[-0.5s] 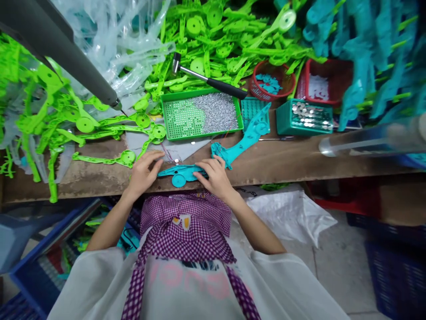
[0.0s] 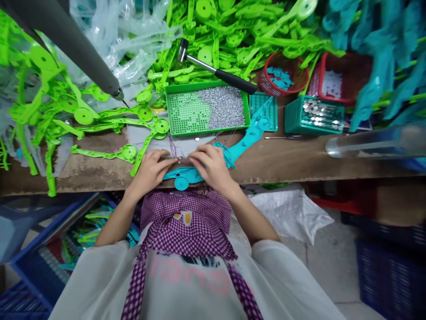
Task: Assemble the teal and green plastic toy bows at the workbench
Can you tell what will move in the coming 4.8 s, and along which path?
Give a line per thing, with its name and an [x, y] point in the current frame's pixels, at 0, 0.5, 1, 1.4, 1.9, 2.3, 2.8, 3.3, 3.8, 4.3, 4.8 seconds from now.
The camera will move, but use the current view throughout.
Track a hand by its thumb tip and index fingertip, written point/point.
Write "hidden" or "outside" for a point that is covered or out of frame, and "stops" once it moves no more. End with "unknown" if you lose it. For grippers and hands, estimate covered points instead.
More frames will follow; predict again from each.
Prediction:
thin red wire with LED lights: [183, 160] [186, 159] [199, 164] [199, 166] [203, 167] [203, 169] [207, 172] [204, 168] [201, 167] hidden hidden
left hand: [171, 167]/[178, 160] [178, 166]/[177, 164] [179, 169]/[182, 165] [178, 169]/[174, 163] [173, 157]/[172, 156] [160, 141]/[158, 144] [165, 150]/[162, 152] [182, 148]/[184, 150] [170, 176]/[169, 164] [186, 178]/[185, 166] [189, 175]/[186, 171]
right hand: [192, 161]/[188, 157] [186, 148]/[186, 149] [217, 141]/[212, 141] [221, 155]/[216, 152] [244, 144]/[238, 139] [277, 119]/[261, 100] [302, 99]/[282, 91] [243, 134]/[234, 128] [219, 155]/[215, 154] [184, 148]/[182, 147] [186, 150]/[186, 147]

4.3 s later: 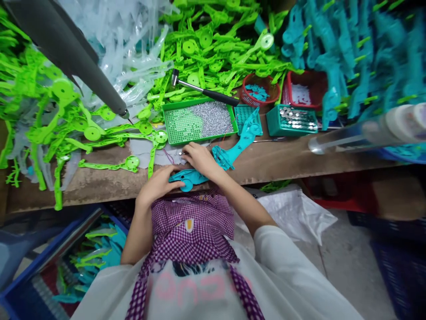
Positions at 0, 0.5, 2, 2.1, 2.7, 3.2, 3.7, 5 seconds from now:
teal plastic bow half: [226, 159] [224, 158] [221, 154] [221, 154] [233, 148] [233, 141] [240, 136] [234, 137]
thin red wire with LED lights: hidden hidden [215, 141] [215, 140] [223, 171] [226, 170] [230, 170] hidden
left hand: [185, 182]/[184, 171] [188, 179]/[185, 175] [188, 180]/[183, 177] [187, 179]/[183, 177] [199, 175]/[197, 172] [201, 174]/[197, 171] stops
right hand: [182, 155]/[181, 154] [184, 156]/[183, 154] [185, 154]/[184, 154] [185, 153]/[184, 154] [224, 169]/[222, 168] [219, 165]/[215, 161] [301, 122]/[293, 126] [218, 160]/[214, 162]

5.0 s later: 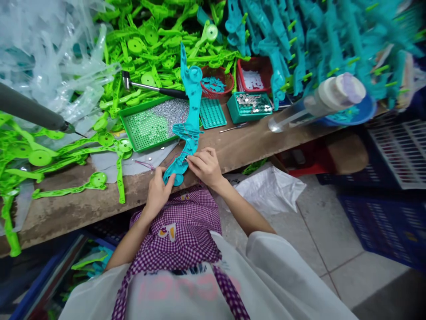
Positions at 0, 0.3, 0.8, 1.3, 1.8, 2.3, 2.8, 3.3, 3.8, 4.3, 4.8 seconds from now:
teal plastic bow half: [191, 136] [192, 136] [189, 136] [189, 135] [190, 135] [190, 135] [195, 138] [195, 136] [199, 145] [199, 151] [198, 153]
thin red wire with LED lights: hidden hidden [197, 166] [198, 166] [197, 166] [197, 165] [197, 165] [200, 168] [205, 164] [208, 155] [205, 150]
left hand: [174, 175]/[168, 175] [174, 175]/[168, 174] [174, 174]/[167, 173] [174, 174]/[168, 174] [174, 174]/[168, 174] [174, 174]/[168, 173] [174, 176]/[169, 175] [174, 176]/[168, 176] [175, 179]/[170, 178] [168, 181]/[163, 179] [166, 182]/[163, 178]
right hand: [187, 160]/[185, 162] [187, 161]/[185, 161] [213, 154]/[212, 141] [240, 102]/[239, 106] [186, 161]/[183, 158] [187, 166]/[181, 157] [201, 165]/[194, 156] [205, 163]/[200, 156] [204, 134]/[202, 132] [211, 141]/[207, 141] [201, 122]/[200, 130]

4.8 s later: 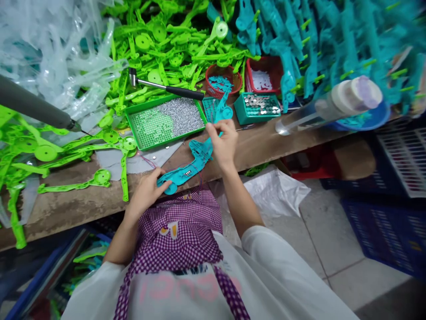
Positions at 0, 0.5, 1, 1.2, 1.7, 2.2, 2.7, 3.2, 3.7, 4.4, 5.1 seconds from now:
thin red wire with LED lights: [210, 151] [218, 157] [221, 159] [220, 158] [217, 159] [216, 160] [223, 159] [224, 158] [224, 158] [218, 160] [221, 161]
left hand: [170, 181]/[167, 178] [155, 189]/[145, 176] [130, 141]/[122, 131] [160, 168]/[154, 160] [166, 182]/[163, 173] [165, 180]/[162, 172] [165, 180]/[163, 172] [165, 180]/[163, 172] [165, 180]/[163, 172] [165, 179]/[162, 170] [167, 187]/[165, 179]
right hand: [208, 122]/[207, 131] [228, 143]/[227, 142] [235, 158]/[231, 152] [234, 158]/[232, 154] [227, 141]/[230, 145] [228, 151]/[225, 149] [196, 175]/[195, 173] [194, 169]/[194, 171] [193, 175]/[194, 172] [190, 200]/[192, 203] [173, 153]/[173, 157]

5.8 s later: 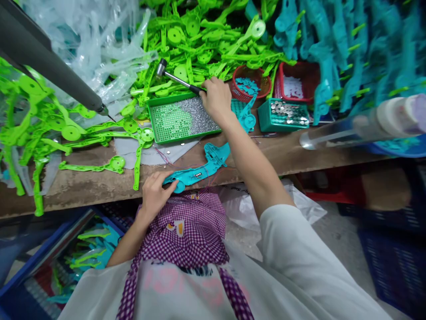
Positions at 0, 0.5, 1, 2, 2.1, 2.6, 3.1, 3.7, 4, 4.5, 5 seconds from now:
teal plastic bow half: [217, 156] [209, 155] [208, 155] [210, 154] [211, 154] [212, 154] [211, 154] stops
thin metal pick: [262, 135] [262, 135] [262, 135] [262, 135] [262, 135] [262, 135] [262, 135] [262, 135] [256, 136] [220, 165] [195, 171]
left hand: [176, 180]/[173, 173] [166, 175]/[165, 165] [167, 175]/[165, 167] [168, 174]/[165, 167] [169, 174]/[166, 168] [184, 178]/[187, 162] [192, 178]/[195, 172] [183, 181]/[188, 167] [183, 181]/[185, 165] [186, 176]/[187, 167] [185, 176]/[187, 168]
right hand: [196, 88]/[199, 91] [196, 140]/[195, 141] [190, 176]/[187, 169] [189, 174]/[184, 170] [192, 176]/[189, 168] [201, 175]/[199, 167] [201, 175]/[198, 167] [222, 151]/[218, 144] [260, 139]/[255, 135] [232, 166]/[225, 164] [198, 173]/[199, 178]

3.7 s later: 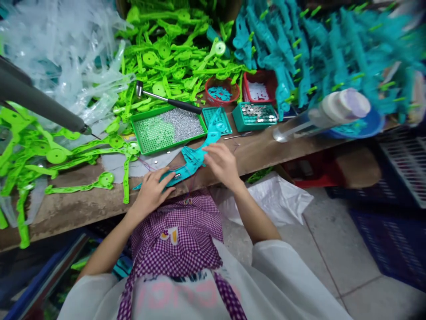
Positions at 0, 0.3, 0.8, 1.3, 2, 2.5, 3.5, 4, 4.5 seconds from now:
thin metal pick: [236, 136] [234, 138] [204, 168] [182, 177] [186, 174] [186, 176] [184, 178] [185, 177] [192, 176]
left hand: [173, 188]/[176, 175] [173, 188]/[173, 172] [175, 183]/[176, 175] [175, 183]/[176, 175] [179, 178]/[176, 172] [178, 182]/[178, 173] [177, 177]/[178, 173] [178, 177]/[179, 178] [181, 189]/[183, 178]
right hand: [204, 155]/[200, 149] [238, 140]/[234, 137] [214, 168]/[209, 167] [186, 178]/[188, 183] [190, 177]/[186, 175] [191, 179]/[191, 180] [187, 182]/[184, 179] [187, 179]/[186, 174] [196, 179]/[190, 175]

